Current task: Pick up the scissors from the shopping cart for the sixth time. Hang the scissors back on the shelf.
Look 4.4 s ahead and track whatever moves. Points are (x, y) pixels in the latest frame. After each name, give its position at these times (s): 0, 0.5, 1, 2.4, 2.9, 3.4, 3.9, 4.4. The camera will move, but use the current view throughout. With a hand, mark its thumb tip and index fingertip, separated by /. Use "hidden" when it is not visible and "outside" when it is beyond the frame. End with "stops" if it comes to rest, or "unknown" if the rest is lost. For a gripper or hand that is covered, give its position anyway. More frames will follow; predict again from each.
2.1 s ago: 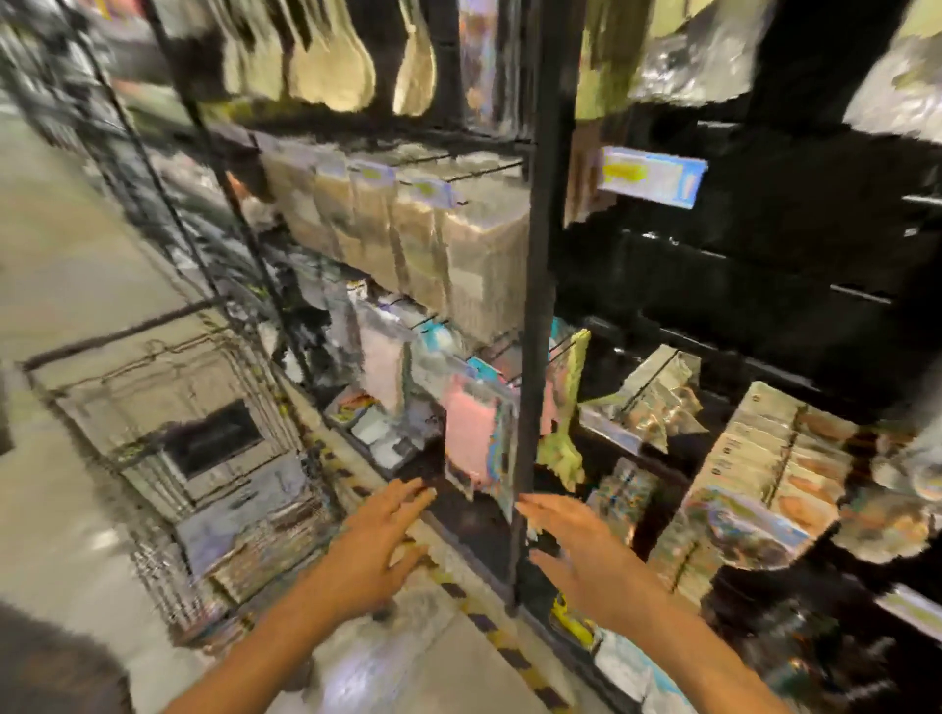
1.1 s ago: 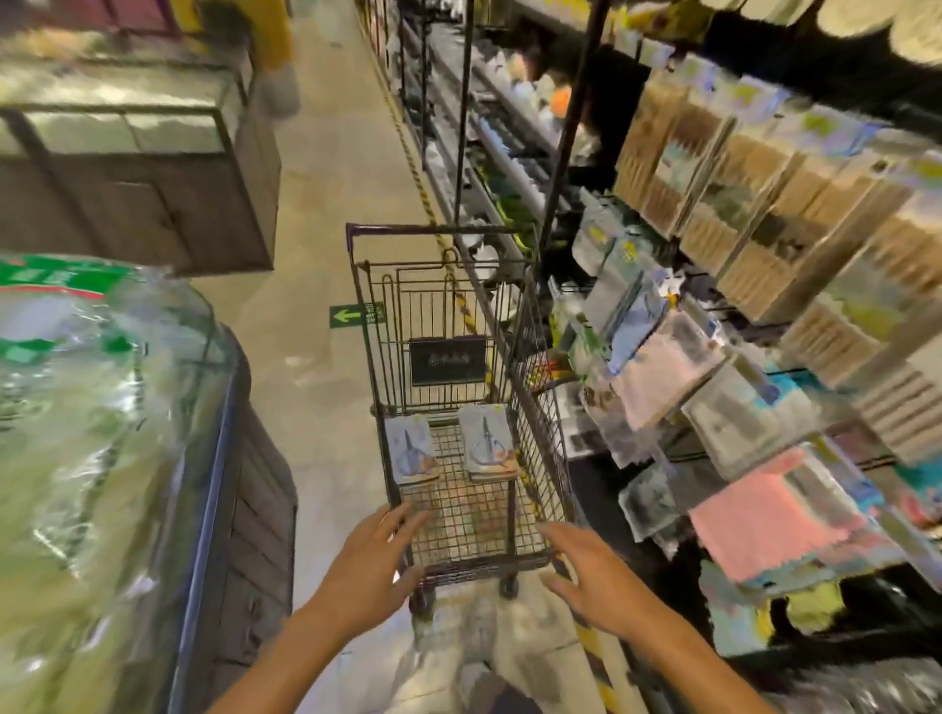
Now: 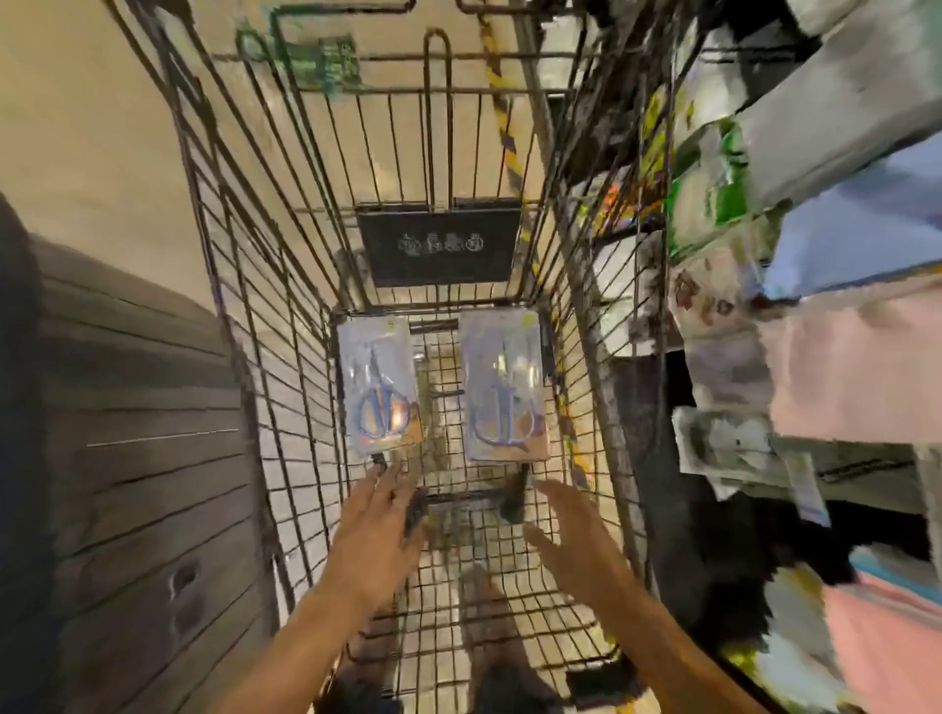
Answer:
packaged blue-handled scissors: (503, 386) (501, 383) (504, 386) (401, 426) (402, 425) (387, 432) (292, 613) hidden
packaged blue-handled scissors: hidden hidden hidden (500, 384) (500, 397) (517, 444) outside hidden
left hand: (429, 518)/(415, 470) (443, 464)/(429, 435) (437, 456)/(429, 425) (400, 452)/(366, 389) (403, 452)/(367, 391) (373, 474)/(329, 383) outside/(41, 590) unknown
right hand: (531, 528)/(530, 489) (492, 408)/(520, 376) (495, 416)/(540, 378) (493, 411)/(552, 385) (512, 417)/(534, 393) (522, 483)/(561, 437) outside unknown

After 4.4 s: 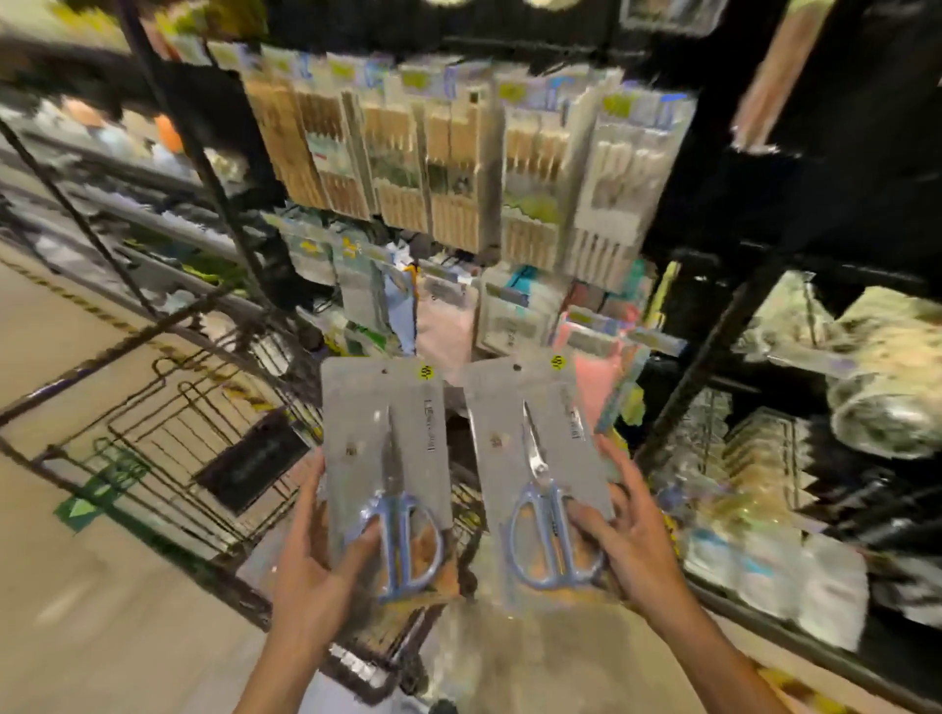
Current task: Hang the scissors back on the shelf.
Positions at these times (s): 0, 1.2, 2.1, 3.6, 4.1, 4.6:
packaged blue-handled scissors: (387, 483) outside outside outside outside outside
packaged blue-handled scissors: (539, 478) hidden hidden outside outside outside
left hand: (396, 516)/(331, 443) outside outside outside outside outside
right hand: (575, 511)/(596, 445) outside outside outside outside outside

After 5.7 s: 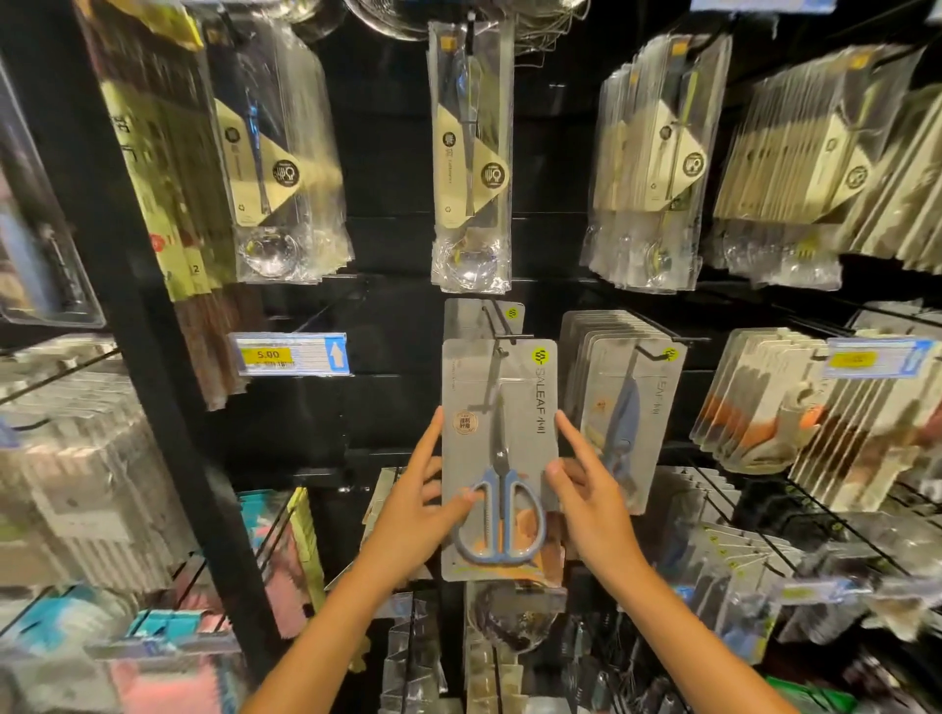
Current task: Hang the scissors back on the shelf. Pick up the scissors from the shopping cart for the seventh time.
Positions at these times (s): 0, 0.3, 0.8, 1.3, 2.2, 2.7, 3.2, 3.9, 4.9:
packaged blue-handled scissors: (500, 456) (493, 415) (485, 386) (490, 368) stops
left hand: (480, 491)/(439, 408) (497, 444)/(447, 377) (500, 414)/(460, 372) (378, 607)/(372, 529) unknown
right hand: (551, 466)/(561, 414) (507, 429)/(545, 379) (500, 408)/(530, 370) (421, 565)/(406, 529) outside outside outside outside outside

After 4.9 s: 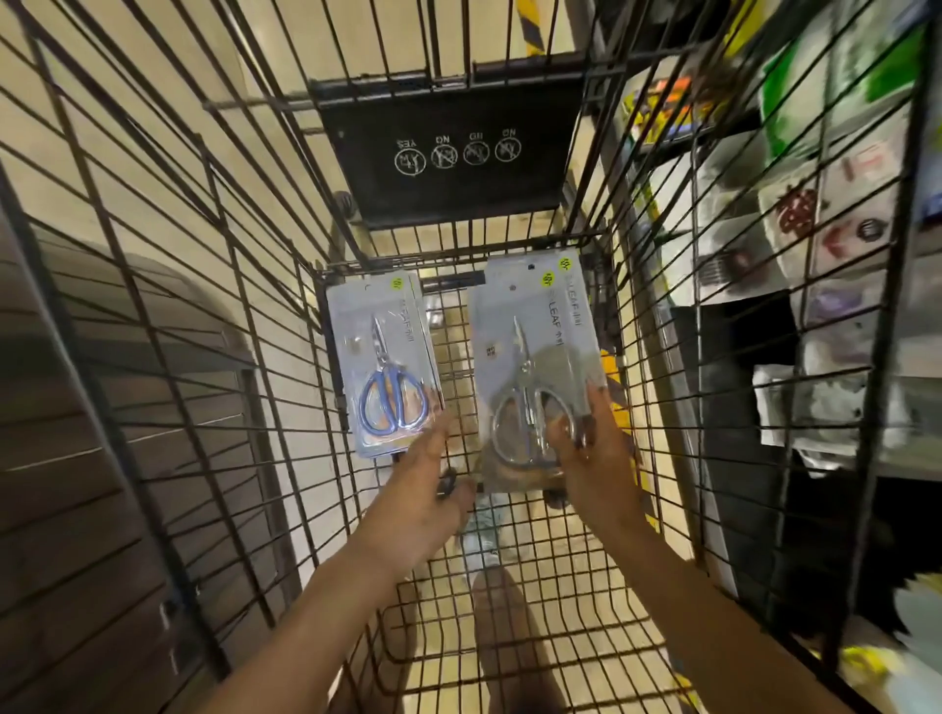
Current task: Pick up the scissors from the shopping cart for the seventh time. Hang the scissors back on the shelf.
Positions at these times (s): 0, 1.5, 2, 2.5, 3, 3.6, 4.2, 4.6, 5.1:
packaged blue-handled scissors: (527, 375) (418, 416) (393, 425) hidden hidden hidden hidden hidden hidden
packaged blue-handled scissors: (578, 309) (526, 362) (642, 525) hidden hidden hidden hidden hidden hidden
left hand: (476, 478)/(463, 404) (414, 469)/(366, 379) (372, 540)/(305, 371) unknown
right hand: (558, 418)/(582, 374) (546, 395)/(563, 366) (636, 553)/(709, 489) unknown

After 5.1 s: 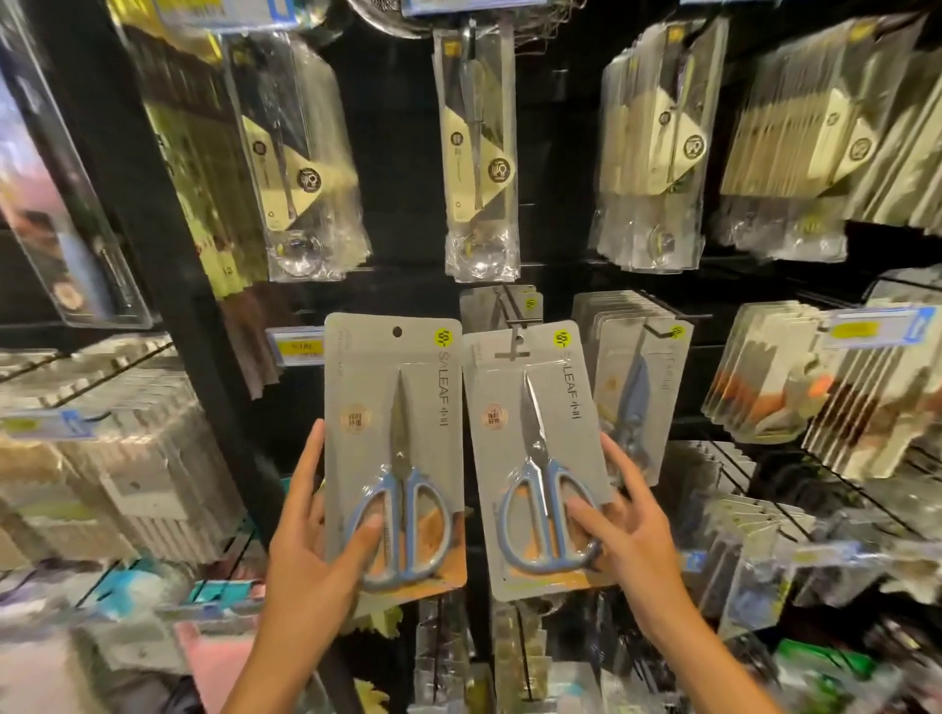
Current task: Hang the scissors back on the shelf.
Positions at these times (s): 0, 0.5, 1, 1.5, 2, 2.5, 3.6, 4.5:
packaged blue-handled scissors: (395, 455) (398, 434) (393, 395) (382, 402) (399, 424) (461, 450) (519, 426) (507, 360)
packaged blue-handled scissors: (537, 459) (528, 430) (510, 384) (502, 361) (502, 361) (502, 361) (502, 361) hidden
left hand: (389, 512)/(323, 425) (392, 491)/(327, 404) (387, 448)/(324, 364) (377, 455)/(312, 370) (394, 475)/(329, 400) (445, 501)/(395, 419) (502, 462)/(459, 388) (483, 468)/(461, 412)
right hand: (571, 501)/(600, 437) (552, 468)/(584, 409) (530, 415)/(563, 371) (521, 416)/(552, 382) (458, 436)/(467, 378) (511, 465)/(521, 407) (558, 435)/(570, 384) (511, 453)/(531, 403)

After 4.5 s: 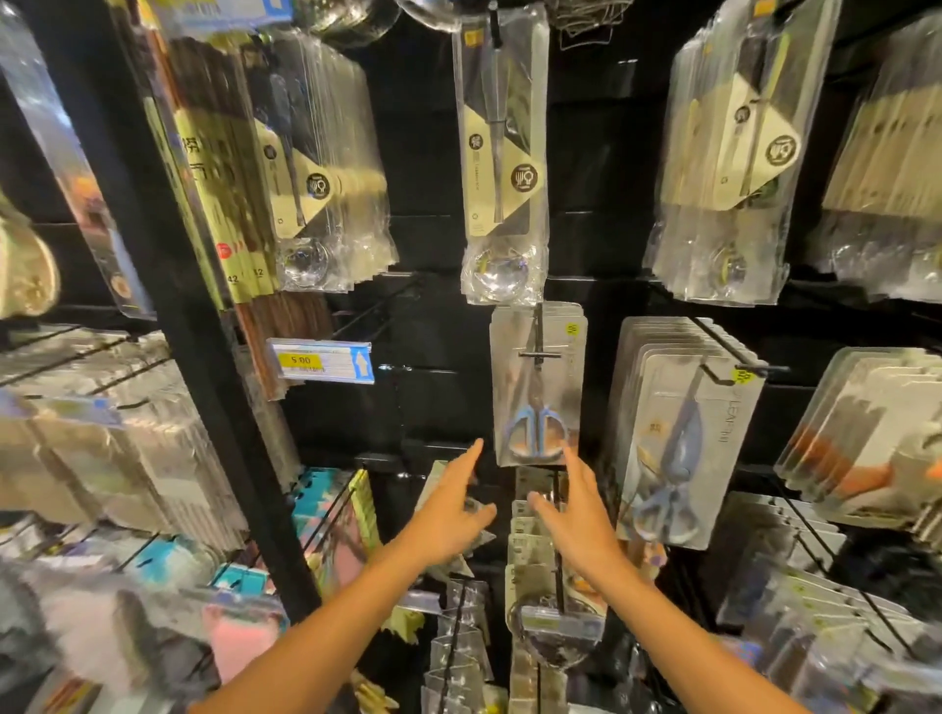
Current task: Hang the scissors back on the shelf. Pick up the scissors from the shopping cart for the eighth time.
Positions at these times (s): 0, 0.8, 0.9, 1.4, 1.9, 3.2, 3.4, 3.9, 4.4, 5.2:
left hand: (497, 504)/(480, 438) outside outside unknown
right hand: (530, 491)/(560, 436) outside outside outside outside outside outside outside outside outside

